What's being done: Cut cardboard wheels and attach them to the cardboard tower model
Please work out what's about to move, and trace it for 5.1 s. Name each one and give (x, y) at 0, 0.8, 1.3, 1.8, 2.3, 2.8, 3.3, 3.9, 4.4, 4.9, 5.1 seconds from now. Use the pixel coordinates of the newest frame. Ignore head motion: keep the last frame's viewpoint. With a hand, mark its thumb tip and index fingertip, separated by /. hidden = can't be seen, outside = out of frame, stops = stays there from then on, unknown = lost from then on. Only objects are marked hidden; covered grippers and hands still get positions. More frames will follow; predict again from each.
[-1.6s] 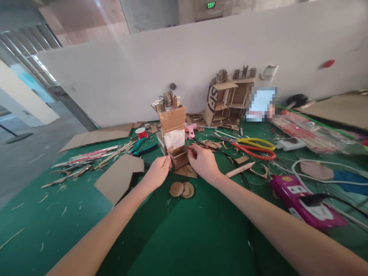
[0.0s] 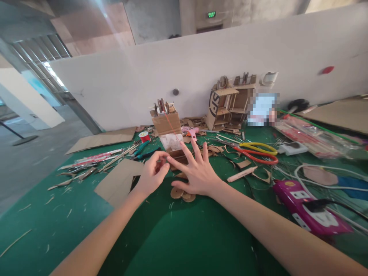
cardboard tower model: (170, 136) (170, 136) (169, 137) (170, 136) (170, 137) (172, 136) (186, 131) (178, 134) (176, 134) (180, 135) (179, 136)
short thin poking rod: hidden (173, 158) (172, 160) (174, 158) (172, 160) (175, 159) (163, 155) (166, 161) hidden hidden hidden
left hand: (167, 163)/(168, 158) (165, 162)/(169, 161) (164, 160)/(163, 170) (166, 163)/(167, 163) (164, 160)/(162, 169) (166, 163)/(165, 166) (152, 155)/(150, 165) (160, 161)/(158, 156) (166, 154)/(170, 146) (175, 160)/(174, 152) (175, 164)/(173, 154)
right hand: (173, 184)/(167, 158) (176, 177)/(178, 150) (176, 175)/(180, 149) (176, 173)/(181, 149) (179, 168)/(182, 152) (183, 164)/(184, 153) (188, 161)/(191, 149) (191, 161)/(188, 151) (190, 161)/(187, 145) (202, 159)/(199, 154) (209, 160)/(205, 156)

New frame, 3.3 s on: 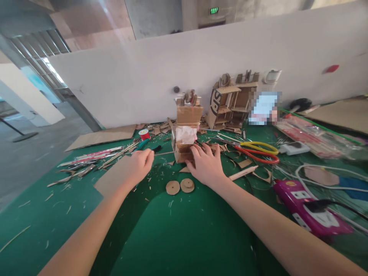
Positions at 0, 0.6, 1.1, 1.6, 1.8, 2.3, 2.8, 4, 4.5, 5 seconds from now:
cardboard tower model: (186, 130) (179, 132) (177, 132) (180, 133) stops
wooden skewer: hidden hidden hidden hidden hidden (217, 130) (217, 130) hidden (221, 114) (215, 115)
left hand: (152, 153)/(150, 163) (160, 159)/(158, 154) (166, 152)/(170, 144) (175, 158)/(174, 150) (175, 162)/(173, 153) (175, 165)/(174, 153) (174, 165)/(174, 154) stops
right hand: (189, 159)/(191, 148) (191, 160)/(188, 149) (190, 160)/(187, 143) (202, 158)/(199, 153) (209, 158)/(205, 155) unknown

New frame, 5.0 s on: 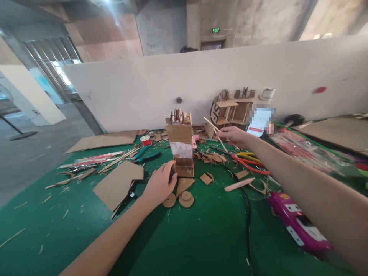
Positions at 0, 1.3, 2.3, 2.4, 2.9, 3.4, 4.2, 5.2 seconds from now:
cardboard tower model: (181, 144) (181, 144) (180, 143) (182, 142) (186, 143) (186, 141) stops
wooden skewer: (214, 126) (183, 167) (154, 163) (157, 163) (162, 168) (165, 170) (166, 169) (172, 172)
left hand: (174, 174)/(176, 163) (160, 171)/(167, 168) (136, 165)/(137, 167) (139, 166)/(140, 168) (145, 172)/(144, 176) (148, 173)/(146, 178) (149, 174)/(147, 179) unknown
right hand: (215, 134)/(216, 139) (193, 166)/(189, 154) (187, 178)/(184, 166) (188, 176)/(188, 166) (190, 172)/(194, 160) (191, 171)/(189, 168) (191, 169)/(189, 167) (196, 164)/(197, 158)

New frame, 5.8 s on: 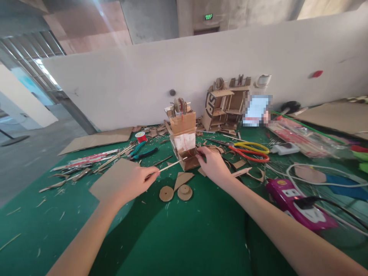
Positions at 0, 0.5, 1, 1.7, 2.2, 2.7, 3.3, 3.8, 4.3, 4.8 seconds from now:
cardboard tower model: (183, 135) (185, 135) (182, 136) (177, 138) (175, 139) (174, 140) (173, 141) (172, 141) (170, 141) (174, 139)
wooden skewer: (170, 166) (172, 163) (172, 164) (173, 164) (174, 164) (174, 164) (174, 164) (171, 164) (161, 166) (168, 166)
left hand: (157, 173)/(156, 180) (158, 169)/(161, 171) (160, 170)/(162, 173) unknown
right hand: (198, 155)/(195, 151) (201, 151)/(197, 153) (198, 153)/(194, 155) (194, 154)/(191, 159) (192, 156)/(189, 159) (192, 158)/(189, 159) (191, 159)/(188, 159) (191, 162)/(187, 162) (191, 163)/(186, 163) (191, 160)/(188, 158)

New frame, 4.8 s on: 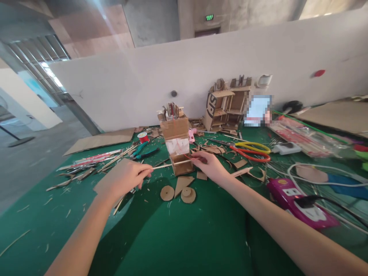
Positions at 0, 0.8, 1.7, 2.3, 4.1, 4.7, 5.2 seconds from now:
cardboard tower model: (176, 140) (172, 143) (170, 144) (170, 143) (166, 140) stops
wooden skewer: (170, 166) (181, 165) (181, 165) (181, 165) (181, 158) stops
teal-handled cutting pliers: (143, 153) (143, 153) (143, 153) (143, 153) (143, 153) (145, 150) (106, 117)
right hand: (192, 160)/(190, 158) (189, 162)/(185, 160) (188, 164)/(184, 160) (194, 162)/(190, 164) (232, 159)/(220, 159) (223, 159)/(209, 134) (208, 161)/(204, 131)

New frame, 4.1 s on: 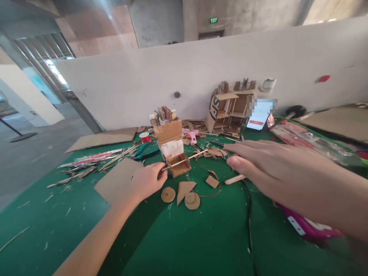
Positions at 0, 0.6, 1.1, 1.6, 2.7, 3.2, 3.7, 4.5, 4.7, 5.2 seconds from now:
teal-handled cutting pliers: (144, 152) (147, 151) (110, 116) hidden (217, 170) (212, 171) stops
left hand: (164, 171)/(164, 170) (150, 153)/(149, 154) (119, 129)/(122, 119) unknown
right hand: (237, 164)/(224, 163) (227, 163)/(213, 137) (212, 165)/(208, 135) (190, 259)/(176, 186) (209, 167)/(213, 169) (203, 167)/(209, 171) (205, 169)/(209, 168) (207, 168)/(210, 167) stops

